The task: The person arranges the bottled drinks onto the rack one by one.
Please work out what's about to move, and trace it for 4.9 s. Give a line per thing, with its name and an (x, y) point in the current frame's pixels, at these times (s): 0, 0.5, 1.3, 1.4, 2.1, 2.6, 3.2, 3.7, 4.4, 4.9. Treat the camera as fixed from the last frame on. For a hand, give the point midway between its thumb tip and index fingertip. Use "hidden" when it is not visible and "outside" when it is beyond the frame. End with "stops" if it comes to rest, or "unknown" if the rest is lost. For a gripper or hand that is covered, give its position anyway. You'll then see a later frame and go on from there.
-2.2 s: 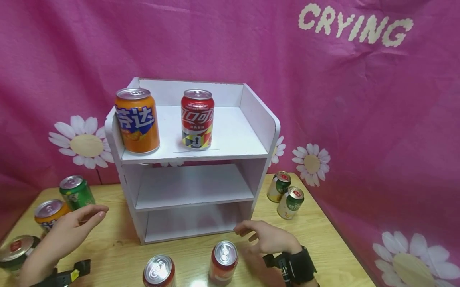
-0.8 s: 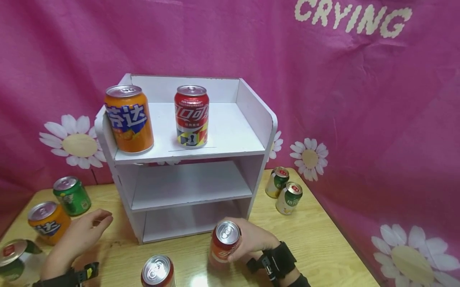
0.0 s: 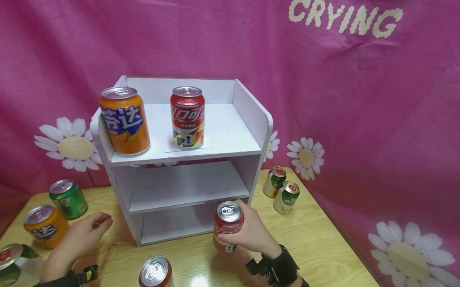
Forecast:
red Coca-Cola can: (228, 226) (234, 219) (249, 167) (251, 163) (241, 125) (235, 121) (233, 117) stops
right hand: (224, 219) (230, 208) (249, 153) (249, 148) (241, 110) (236, 106) (235, 107) (237, 113) (235, 119) (236, 121)

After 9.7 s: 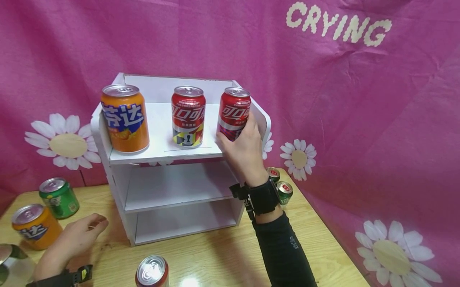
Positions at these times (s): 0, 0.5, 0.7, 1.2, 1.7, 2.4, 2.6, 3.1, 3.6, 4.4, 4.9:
right hand: (234, 123) (235, 123) (235, 123) (234, 123) (240, 131) (268, 172) (275, 174) (291, 181) (282, 182) (279, 186) (279, 187)

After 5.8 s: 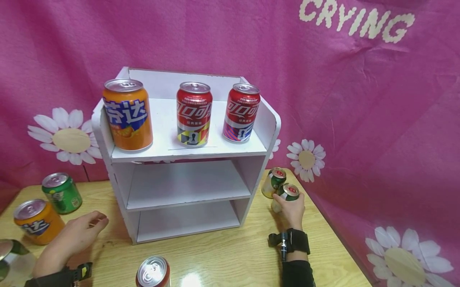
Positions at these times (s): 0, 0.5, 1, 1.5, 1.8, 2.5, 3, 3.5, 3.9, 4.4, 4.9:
green and cream drink can: (285, 199) (285, 199) (289, 193) (294, 190) (294, 192) (255, 204) (218, 195) (206, 187) (204, 186) (199, 185) (195, 183)
right hand: (285, 190) (284, 191) (286, 184) (289, 180) (289, 182) (249, 194) (215, 188) (204, 181) (203, 176) (199, 177) (195, 183)

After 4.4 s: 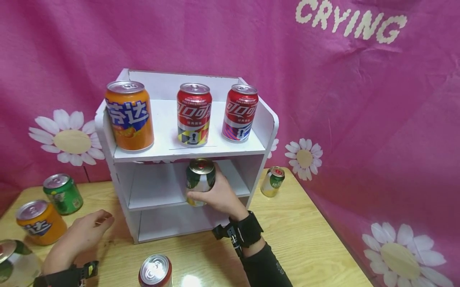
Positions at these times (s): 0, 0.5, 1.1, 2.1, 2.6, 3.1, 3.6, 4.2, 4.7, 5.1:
green and cream drink can: (200, 183) (195, 181) (185, 181) (178, 183) (172, 182) (169, 183) (165, 182) (161, 181) (158, 181) (156, 180)
right hand: (199, 176) (195, 182) (186, 182) (181, 185) (176, 186) (172, 185) (169, 184) (166, 183) (163, 182) (160, 180)

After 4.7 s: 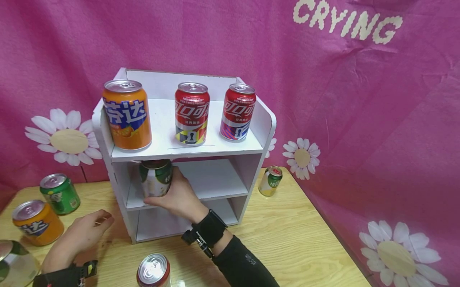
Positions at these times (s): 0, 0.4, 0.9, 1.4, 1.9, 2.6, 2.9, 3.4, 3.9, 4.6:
green and cream drink can: (156, 180) (154, 179) (152, 179) (151, 179) (152, 180) (149, 180) (148, 180) (146, 180) stops

